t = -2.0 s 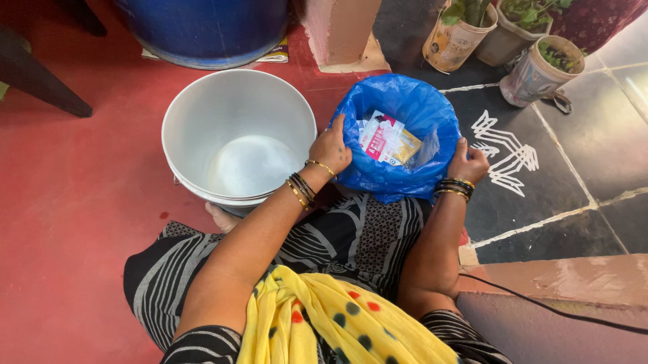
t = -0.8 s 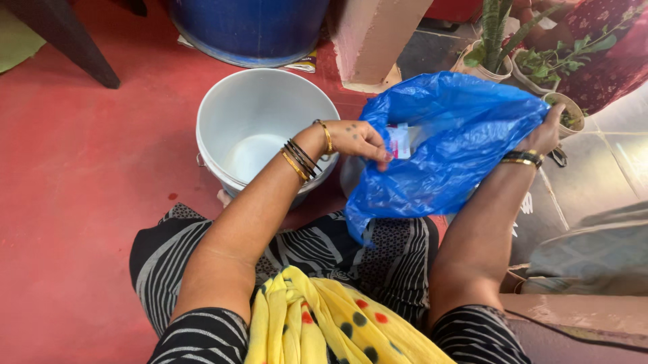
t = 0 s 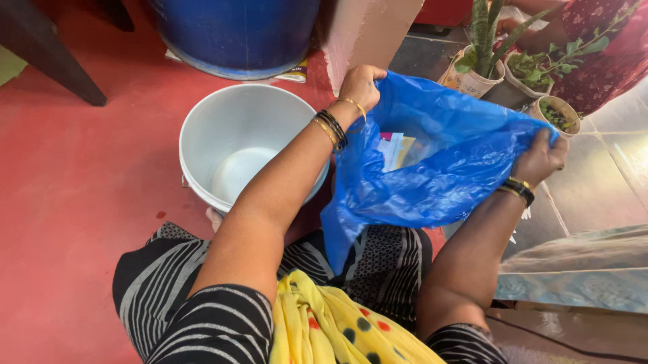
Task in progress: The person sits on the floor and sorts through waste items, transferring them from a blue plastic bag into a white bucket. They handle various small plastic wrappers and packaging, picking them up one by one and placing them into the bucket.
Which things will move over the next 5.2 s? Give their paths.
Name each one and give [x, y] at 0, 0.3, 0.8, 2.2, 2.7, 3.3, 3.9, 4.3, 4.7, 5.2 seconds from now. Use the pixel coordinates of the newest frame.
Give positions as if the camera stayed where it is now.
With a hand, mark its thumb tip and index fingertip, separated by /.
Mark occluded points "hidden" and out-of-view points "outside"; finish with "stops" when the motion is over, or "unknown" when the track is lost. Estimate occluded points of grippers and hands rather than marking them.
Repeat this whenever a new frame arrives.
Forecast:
blue plastic bag: [435, 162] [443, 165] [467, 142] [330, 113] [314, 135] [295, 137] [254, 136] [275, 118] [273, 125] [285, 131]
bunch of colorful wrappers: [396, 152] [409, 154] [426, 138] hidden hidden hidden hidden hidden hidden hidden
left hand: [373, 81]/[384, 70] [383, 82]/[397, 58] [403, 63]/[416, 43] [231, 132]/[235, 125] [235, 158]/[222, 116] [184, 153]/[178, 136] [169, 156]/[181, 149] [168, 157]/[183, 146] [172, 156]/[191, 144] [166, 159]/[174, 150]
right hand: [552, 127]/[548, 127] [569, 122]/[558, 122] [607, 88]/[607, 79] [277, 18]/outside [234, 113]/[228, 96] [380, 133]/[382, 103] [312, 80]/[326, 66] [369, 23]/[371, 38] [359, 17]/[350, 14] [387, 49]/[389, 36]

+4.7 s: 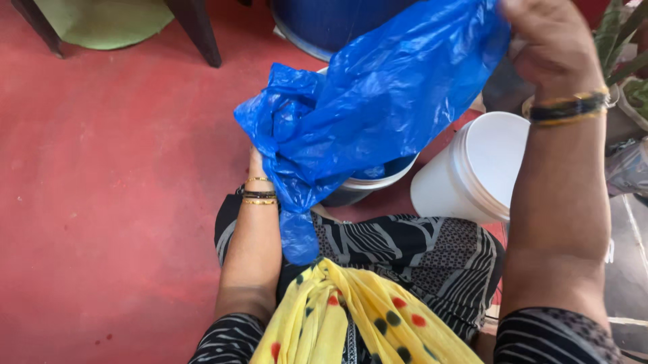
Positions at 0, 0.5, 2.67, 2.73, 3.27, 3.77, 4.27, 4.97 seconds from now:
blue plastic bag: [370, 106] [376, 115] [380, 85] [381, 90] [375, 113] [534, 87] [551, 137] [595, 137]
left hand: [263, 115]/[280, 109] [255, 117]/[264, 110] outside unknown
right hand: [515, 5]/[504, 0] [521, 49]/[529, 34] [527, 38]/[535, 28] [536, 40]/[545, 30] [427, 73]/[507, 13] outside/[629, 42] outside/[638, 114] outside

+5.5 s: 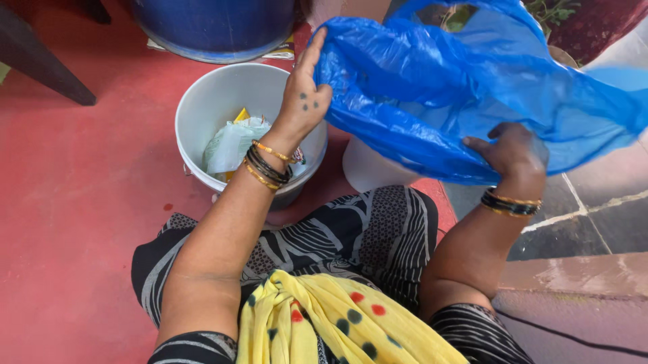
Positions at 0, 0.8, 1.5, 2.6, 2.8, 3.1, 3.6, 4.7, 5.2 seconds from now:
blue plastic bag: [466, 96] [435, 106] [416, 116] [426, 105] [424, 106] [433, 124] [445, 130] [450, 120] [457, 119]
left hand: [324, 84]/[323, 24] [336, 138]/[339, 66] [340, 152]/[329, 92] [361, 160]/[337, 106] [365, 167]/[343, 111] [371, 182]/[373, 142] [368, 189]/[377, 157] [400, 112]/[399, 82] [378, 153]/[382, 149]
right hand: [459, 138]/[486, 127] [366, 130]/[354, 122] [369, 143]/[354, 134] [372, 155]/[356, 146] [365, 144]/[355, 130] [364, 149]/[356, 138] [376, 163]/[369, 156] [371, 147]/[369, 141] [388, 126]/[383, 120]

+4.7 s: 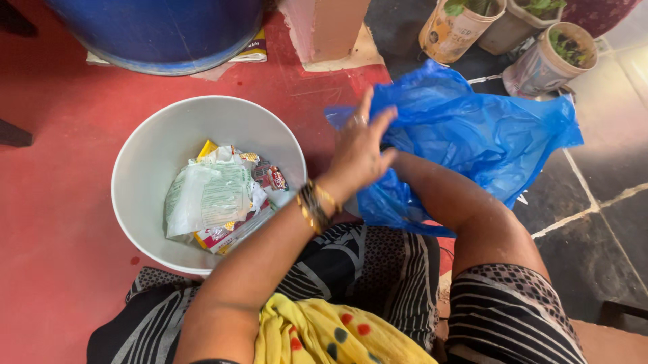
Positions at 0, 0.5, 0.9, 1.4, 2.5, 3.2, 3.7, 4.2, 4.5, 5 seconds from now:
blue plastic bag: [451, 142] [460, 157] [430, 171] [421, 162] [404, 146] [401, 146] [399, 148] [399, 151] [408, 150] [421, 146]
left hand: [391, 149]/[387, 114] [365, 218]/[369, 211] [346, 228]/[355, 217] [330, 229]/[328, 229] [335, 200]/[331, 171] [338, 225]/[333, 204] [352, 236]/[352, 214] [356, 233]/[354, 221] [358, 234]/[356, 224] [361, 231]/[363, 217]
right hand: [362, 164]/[360, 156] [379, 151]/[373, 142] [392, 92]/[379, 80] [393, 83]/[386, 65] [447, 147]/[444, 138] [448, 82]/[461, 54] [352, 85]/[350, 83] [442, 118]/[435, 119] [439, 185]/[431, 179] [392, 187]/[389, 181]

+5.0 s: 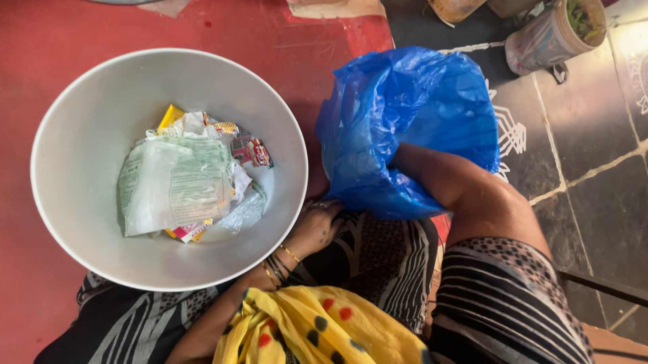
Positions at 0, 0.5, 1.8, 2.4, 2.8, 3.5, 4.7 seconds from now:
blue plastic bag: [407, 129] [398, 135] [396, 121] [399, 130] [376, 156] [387, 134] [392, 131]
left hand: [339, 222]/[342, 206] [339, 225]/[342, 207] [324, 224]/[340, 199] [326, 222]/[334, 206] [354, 233]/[371, 208] [357, 222]/[371, 208] [343, 221]/[370, 204]
right hand: [370, 168]/[367, 161] [405, 136]/[405, 131] [332, 163]/[328, 165] [375, 184]/[388, 174] [358, 134]/[353, 135] [346, 148]/[339, 140] [341, 166]/[334, 166]

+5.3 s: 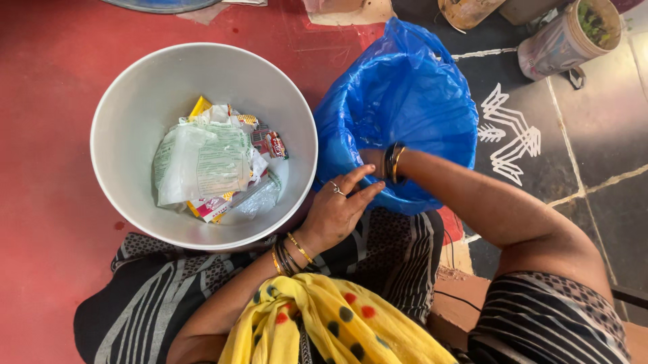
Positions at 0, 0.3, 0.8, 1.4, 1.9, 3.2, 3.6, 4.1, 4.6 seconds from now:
blue plastic bag: [400, 121] [393, 125] [392, 142] [403, 133] [391, 167] stops
clear plastic pouch: [204, 163] [204, 163] [204, 163] [204, 163] [204, 163] [194, 141] [186, 126] [153, 115] [145, 113]
left hand: [366, 202]/[382, 185] [365, 207]/[379, 190] [358, 211]/[375, 187] [176, 201]/[173, 189] [135, 177]/[117, 166] [156, 143]/[114, 118] [143, 143]/[128, 118] [74, 154]/[85, 138] [52, 151]/[71, 133]
right hand: [372, 172]/[364, 175] [347, 116]/[345, 112] [375, 143]/[379, 125] [352, 147]/[364, 146] [279, 192]/[285, 156] [218, 123]/[206, 96] [177, 211]/[154, 210] [244, 75]/[274, 54] [260, 90]/[258, 74]

